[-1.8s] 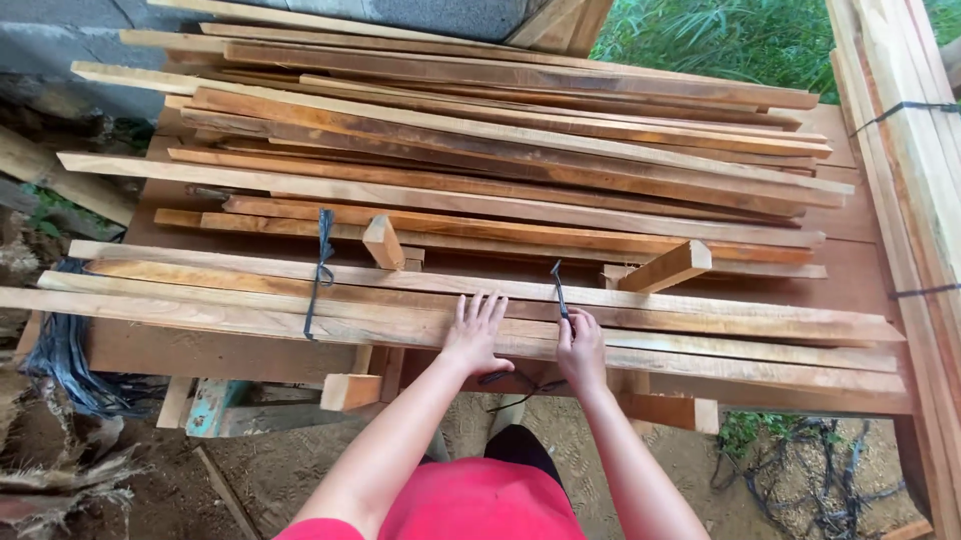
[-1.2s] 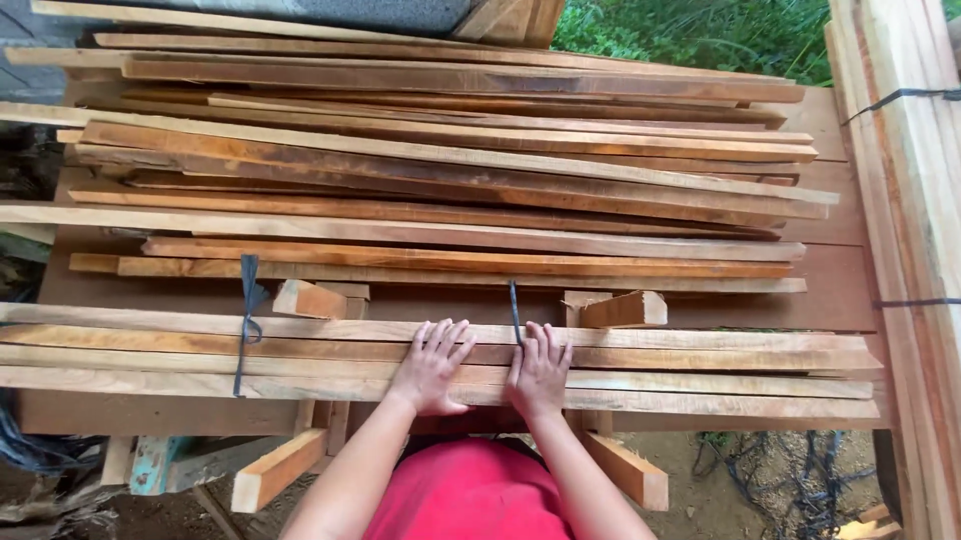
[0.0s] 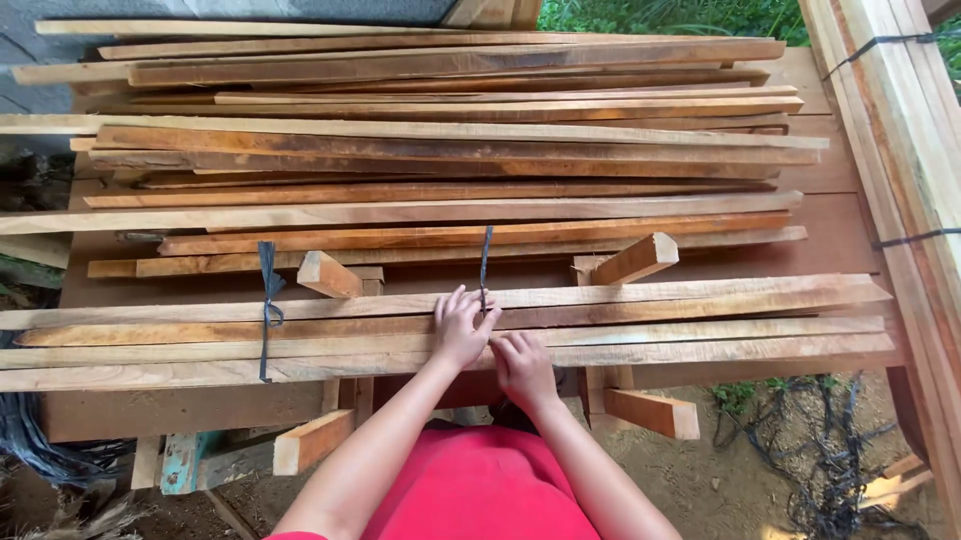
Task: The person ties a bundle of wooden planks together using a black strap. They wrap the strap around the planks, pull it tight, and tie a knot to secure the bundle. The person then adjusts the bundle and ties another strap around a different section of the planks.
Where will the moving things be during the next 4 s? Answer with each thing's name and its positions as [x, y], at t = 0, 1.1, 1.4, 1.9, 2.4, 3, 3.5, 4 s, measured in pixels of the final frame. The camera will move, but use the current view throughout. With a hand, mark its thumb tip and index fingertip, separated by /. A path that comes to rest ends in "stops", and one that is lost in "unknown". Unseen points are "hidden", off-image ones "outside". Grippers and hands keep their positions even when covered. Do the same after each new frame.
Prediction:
black strap: [483, 285] [552, 381] [570, 406] [543, 321] [518, 243] [528, 267] [538, 291] [512, 272]
left hand: [499, 312]/[494, 305] [472, 303]/[472, 298] [496, 279]/[474, 294] [508, 300]/[495, 308] [522, 223]/[522, 238] [548, 277]/[547, 286] [513, 293]/[517, 287] [516, 277]/[512, 286]
right hand: [496, 350]/[491, 344] [501, 392]/[500, 383] [500, 369]/[501, 374] [507, 357]/[501, 369] [514, 383]/[515, 402] [524, 296]/[521, 300] [529, 288]/[515, 285] [525, 297]/[518, 289]

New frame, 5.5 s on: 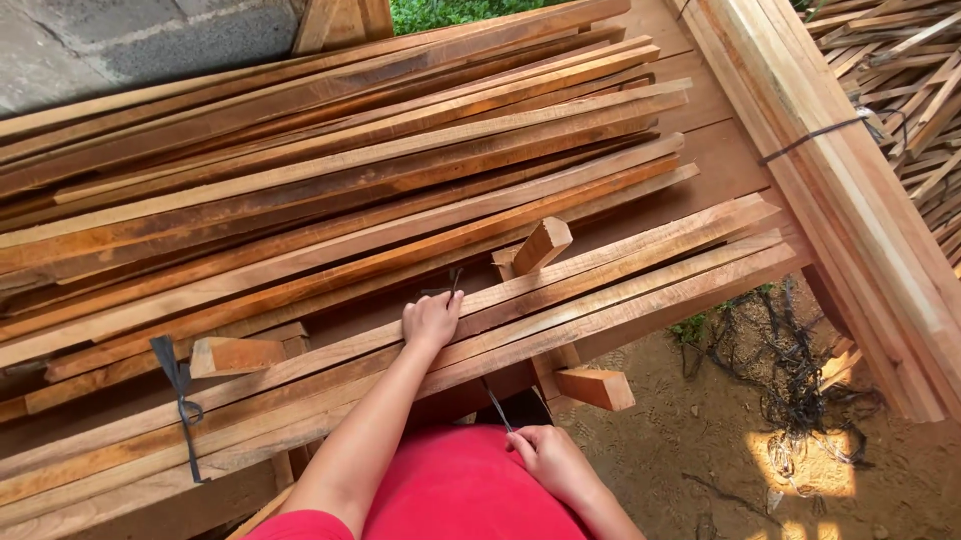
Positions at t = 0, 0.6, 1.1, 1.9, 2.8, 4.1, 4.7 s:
black strap: [493, 399] [474, 326] [469, 327] [449, 277] [459, 269] [467, 275] [467, 267]
bundle of wooden planks: [413, 378] [407, 366] [407, 366] [404, 371] [409, 358] [409, 367] [406, 354]
left hand: [458, 294]/[446, 312] [452, 296]/[454, 297] [460, 299]/[457, 308] [444, 293]/[447, 301] [453, 302]/[456, 289] [442, 266]/[452, 294] [455, 279]/[456, 304]
right hand: [513, 439]/[515, 452] [472, 269]/[466, 282] [451, 269]/[454, 285] [451, 304]/[452, 297] [463, 285]/[467, 286] [466, 281]/[464, 289] [468, 277]/[465, 285]

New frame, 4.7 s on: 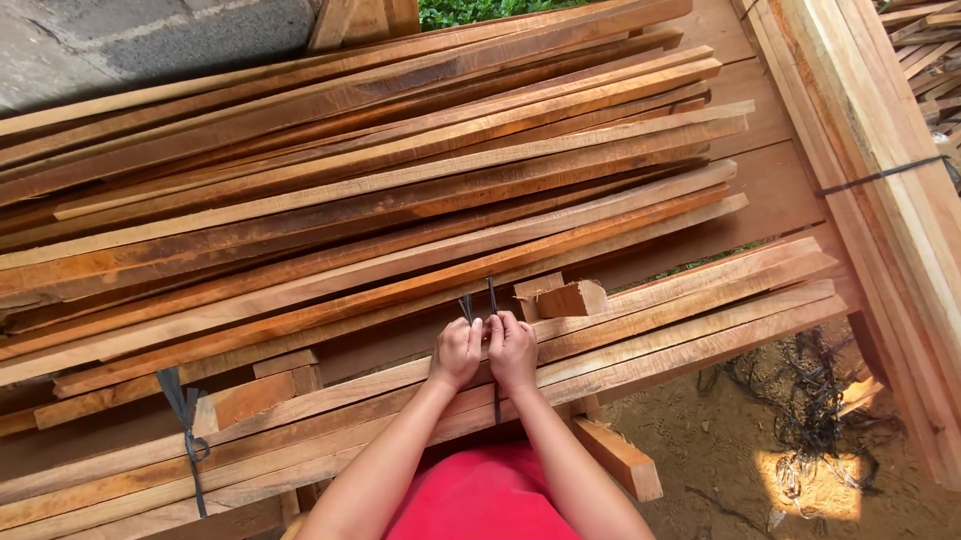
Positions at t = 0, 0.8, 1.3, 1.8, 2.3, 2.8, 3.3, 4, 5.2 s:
black strap: [493, 307] [481, 349] [467, 323] [486, 317] [491, 311] [461, 314] [479, 335] stops
left hand: [479, 321]/[478, 345] [482, 309]/[476, 337] [464, 309]/[475, 337] [459, 337]/[460, 321] [457, 328]/[474, 336] [462, 317]/[471, 339] [446, 297]/[459, 307] [481, 339]/[476, 345] [462, 347]/[467, 337]
right hand: [493, 319]/[488, 326] [492, 301]/[479, 301] [476, 358]/[474, 355] [494, 337]/[492, 334] [492, 323]/[489, 325] [470, 332]/[468, 331] [494, 381]/[487, 381] [471, 356]/[467, 348] [476, 334]/[469, 355]

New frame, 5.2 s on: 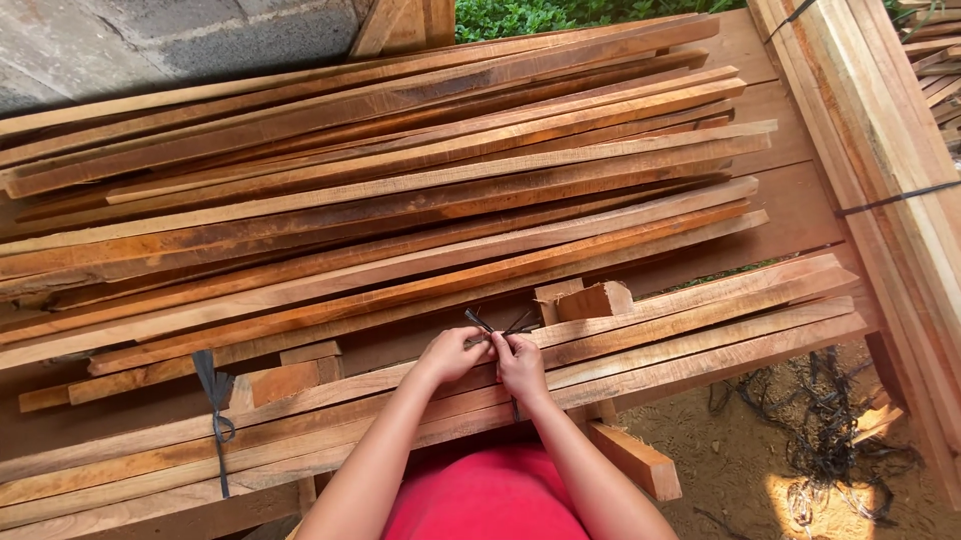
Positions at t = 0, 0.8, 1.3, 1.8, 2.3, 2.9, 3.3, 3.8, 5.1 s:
black strap: [493, 333] [496, 381] [529, 351] [492, 351] [500, 335] [458, 303] [490, 329] [503, 345] [499, 346]
left hand: [483, 348]/[487, 338] [484, 336]/[482, 333] [485, 339]/[488, 336] [481, 344]/[486, 345] [495, 344]/[498, 344] [504, 336]/[506, 332] [498, 307]/[442, 305] [502, 337]/[505, 334] [500, 339]/[493, 343]
right hand: [497, 334]/[489, 355] [516, 410]/[501, 407] [529, 338]/[516, 342] [474, 298]/[470, 301] [492, 355]/[490, 351] [500, 341]/[493, 346] [501, 337]/[492, 351] [512, 330]/[502, 336] [502, 350]/[501, 361]

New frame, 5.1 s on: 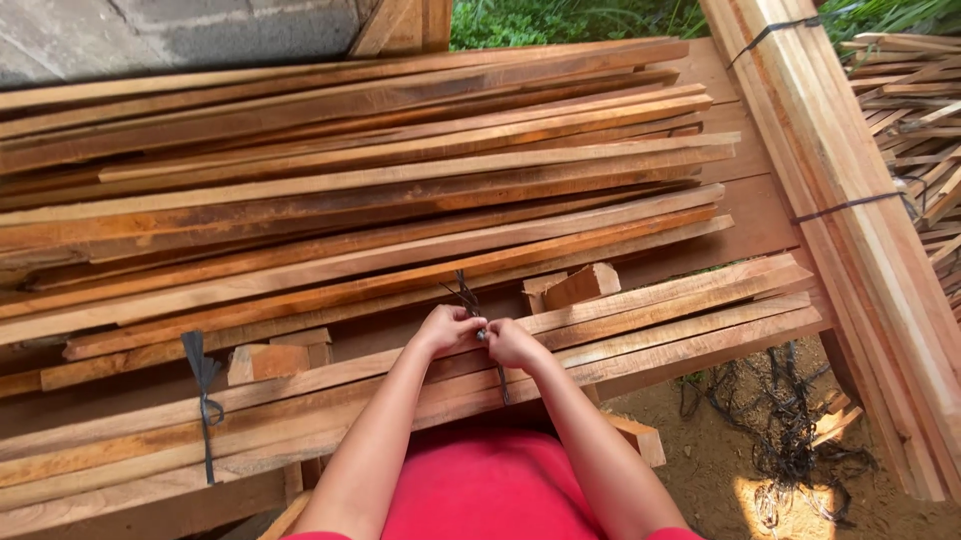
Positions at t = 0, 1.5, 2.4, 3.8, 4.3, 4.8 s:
black strap: [485, 333] [473, 315] [480, 312] [479, 313] [485, 310] [469, 305]
right hand: [488, 337]/[487, 348] [486, 337]/[475, 325] [479, 344]/[482, 350] stops

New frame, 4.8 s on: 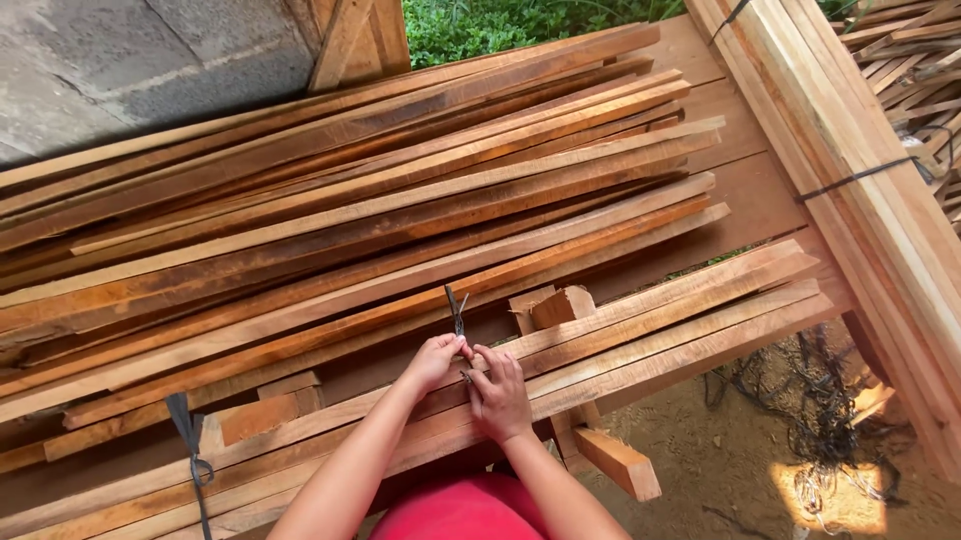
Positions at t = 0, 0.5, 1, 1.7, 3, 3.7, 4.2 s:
black strap: [459, 330] [469, 335] [467, 330] [464, 325] [477, 357] [474, 331] [469, 343]
right hand: [468, 379]/[468, 375] [465, 380]/[467, 380] [469, 363]/[472, 377] [465, 349]/[458, 351] [468, 348]/[465, 348] [467, 353]/[466, 351] [478, 353]/[469, 347]

